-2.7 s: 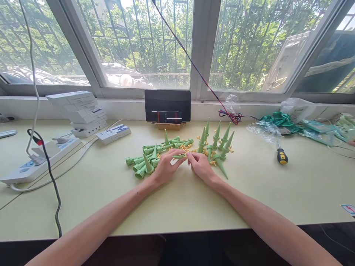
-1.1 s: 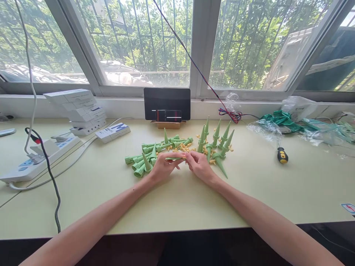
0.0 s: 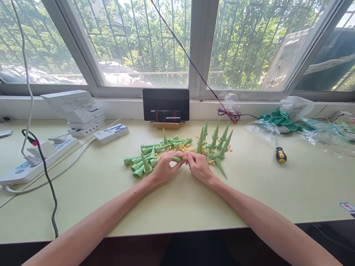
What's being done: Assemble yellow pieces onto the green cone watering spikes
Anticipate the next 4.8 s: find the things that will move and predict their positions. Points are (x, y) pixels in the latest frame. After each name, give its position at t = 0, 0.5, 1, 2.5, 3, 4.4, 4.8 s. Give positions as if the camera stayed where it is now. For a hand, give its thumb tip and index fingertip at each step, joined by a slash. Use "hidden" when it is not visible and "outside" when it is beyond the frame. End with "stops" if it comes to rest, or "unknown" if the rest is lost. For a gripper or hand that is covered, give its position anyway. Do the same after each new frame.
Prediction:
green cone watering spike: (176, 159) (177, 160) (177, 160) (177, 155) (179, 158) (190, 156) (190, 159)
left hand: (185, 161)/(187, 160) (185, 162)/(186, 162) (184, 162)/(186, 161) (185, 158)/(184, 156) (185, 160)/(179, 163) (180, 157)/(183, 156) (180, 157)/(183, 156)
right hand: (186, 152)/(188, 165) (186, 153)/(192, 165) (187, 153)/(193, 164) (187, 151)/(192, 165) (183, 156)/(183, 155) (190, 155)/(193, 158) (191, 152)/(195, 158)

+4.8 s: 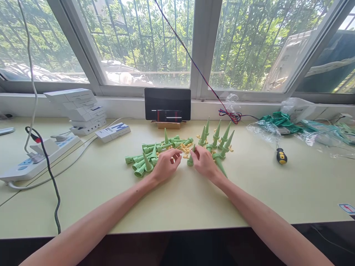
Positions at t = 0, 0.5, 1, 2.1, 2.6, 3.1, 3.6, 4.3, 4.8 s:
green cone watering spike: (191, 158) (192, 160) (192, 157) (197, 154) (198, 148) stops
left hand: (181, 157)/(184, 155) (182, 162)/(187, 159) (180, 157)/(183, 156) (181, 160)/(185, 160) (181, 162)/(185, 163) (180, 161)/(183, 162) (180, 168)/(182, 170) (180, 180)/(181, 181) (181, 183)/(182, 185)
right hand: (192, 151)/(196, 157) (192, 150)/(197, 157) (193, 151)/(197, 157) (196, 150)/(196, 146) (188, 156)/(187, 157) (185, 166)/(184, 168) (189, 164)/(187, 166) (179, 156)/(176, 158) (172, 158)/(162, 158)

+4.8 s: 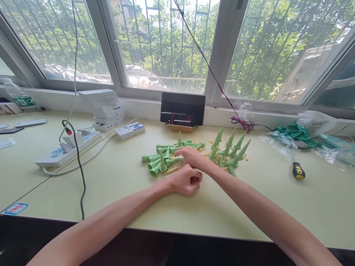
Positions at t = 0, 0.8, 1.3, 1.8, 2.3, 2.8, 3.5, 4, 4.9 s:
green cone watering spike: (173, 161) (176, 162) (182, 151) (199, 159) (199, 168) (198, 163) (199, 161) stops
left hand: (194, 185)/(196, 187) (196, 184)/(199, 187) (195, 176)/(198, 180) (193, 154)/(194, 158) (201, 164)/(200, 166) (197, 161)/(197, 162) (197, 163)/(197, 163) (190, 159)/(195, 156) (189, 160)/(192, 160)
right hand: (184, 159)/(175, 159) (186, 159)/(182, 162) (195, 147)/(189, 152) (205, 152)/(198, 155) (202, 161)/(193, 160) (205, 161)/(195, 153) (201, 166)/(198, 160) (198, 168)/(197, 161) (199, 168)/(198, 164)

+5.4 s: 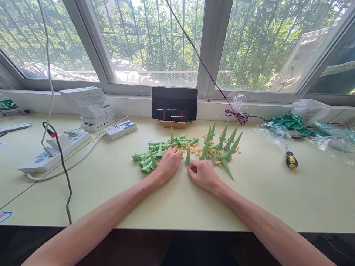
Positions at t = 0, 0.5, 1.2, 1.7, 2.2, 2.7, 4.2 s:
small yellow valve piece: hidden (181, 154) (179, 141) (189, 153) (191, 155) (191, 154) hidden
left hand: (180, 156)/(183, 160) (178, 156)/(183, 158) (178, 147)/(182, 141) (187, 155)/(189, 156) (189, 157)/(190, 160) (187, 154)/(187, 159) (187, 158)/(188, 158)
right hand: (190, 169)/(194, 175) (189, 169)/(196, 175) (189, 166)/(195, 171) (190, 162)/(190, 158) (194, 160)/(190, 155) (193, 158)/(191, 159) (189, 167)/(192, 172)

